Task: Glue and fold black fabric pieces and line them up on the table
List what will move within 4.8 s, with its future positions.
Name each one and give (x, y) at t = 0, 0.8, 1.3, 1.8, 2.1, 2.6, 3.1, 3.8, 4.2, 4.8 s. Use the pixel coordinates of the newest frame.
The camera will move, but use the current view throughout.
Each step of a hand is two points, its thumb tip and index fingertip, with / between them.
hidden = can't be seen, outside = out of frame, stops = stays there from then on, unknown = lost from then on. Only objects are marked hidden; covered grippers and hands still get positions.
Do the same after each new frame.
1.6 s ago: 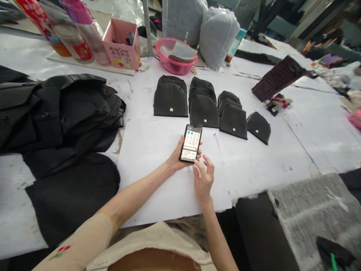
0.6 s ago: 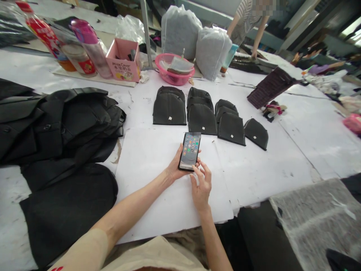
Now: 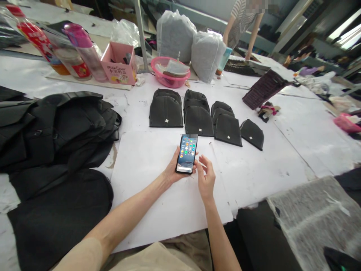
right hand: (199, 164)/(200, 157) (193, 139)/(193, 144) (191, 138)/(194, 145) (194, 139)/(194, 145) (194, 141)/(193, 144) (199, 143)/(199, 141) (181, 173)/(181, 166) (185, 171)/(185, 162) stops

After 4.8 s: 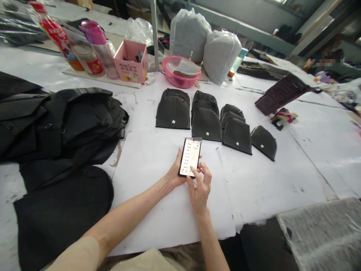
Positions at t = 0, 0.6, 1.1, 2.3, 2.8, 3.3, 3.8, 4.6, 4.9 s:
right hand: (190, 176)/(191, 168) (189, 177)/(189, 169) (189, 177)/(189, 169) (202, 172)/(200, 164) (199, 154)/(194, 147) (196, 151)/(188, 143) (201, 155)/(194, 146) (205, 160)/(198, 150) (206, 159)/(198, 150)

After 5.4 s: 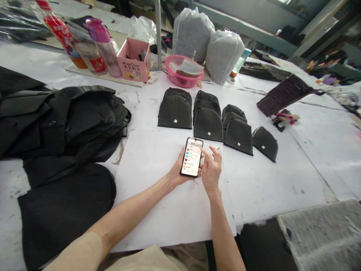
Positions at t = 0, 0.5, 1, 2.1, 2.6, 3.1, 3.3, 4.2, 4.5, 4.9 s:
right hand: (208, 159)/(200, 150) (208, 159)/(200, 150) (201, 151)/(196, 144) (203, 151)/(195, 142) (200, 150)/(192, 141) (201, 149)/(193, 140) (208, 154)/(199, 144) (207, 165)/(200, 157) (208, 164)/(202, 155) (205, 168)/(203, 160)

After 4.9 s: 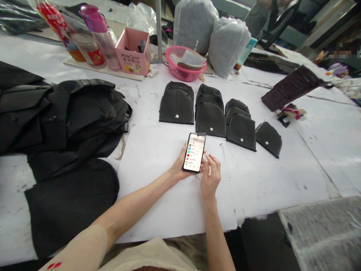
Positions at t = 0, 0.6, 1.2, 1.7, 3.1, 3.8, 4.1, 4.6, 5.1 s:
right hand: (207, 163)/(205, 156) (203, 165)/(202, 158) (204, 165)/(201, 158) (201, 165)/(197, 158) (199, 166)/(193, 160) (201, 164)/(198, 153) (201, 164)/(198, 154) (199, 167)/(194, 161) (201, 163)/(199, 153)

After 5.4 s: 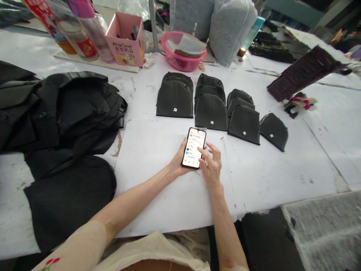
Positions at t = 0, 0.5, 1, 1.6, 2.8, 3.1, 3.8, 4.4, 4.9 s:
right hand: (200, 159)/(198, 148) (199, 160)/(196, 151) (199, 161)/(194, 155) (197, 162)/(194, 153) (202, 158)/(200, 147) (206, 154)/(205, 146) (208, 150)/(203, 148) (209, 150)/(201, 149) (210, 150)/(202, 152)

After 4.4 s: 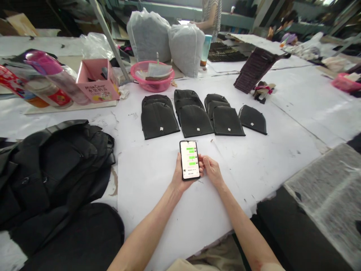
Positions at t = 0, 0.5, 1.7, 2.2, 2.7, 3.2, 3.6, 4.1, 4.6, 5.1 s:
black smartphone: (190, 160) (190, 160) (178, 154) (173, 151) (169, 151) (170, 151) (171, 151) (172, 150) stops
left hand: (180, 152)/(201, 156) (181, 152)/(201, 156) (166, 148)/(187, 145) (161, 146)/(183, 144) (157, 145)/(180, 143) (158, 146)/(181, 144) (158, 146)/(181, 143) (159, 146)/(183, 144) stops
right hand: (203, 157)/(196, 157) (204, 157)/(198, 160) (179, 169)/(193, 151) (177, 168)/(189, 151) (173, 167)/(175, 161) (171, 165)/(172, 158) (172, 164)/(173, 157) stops

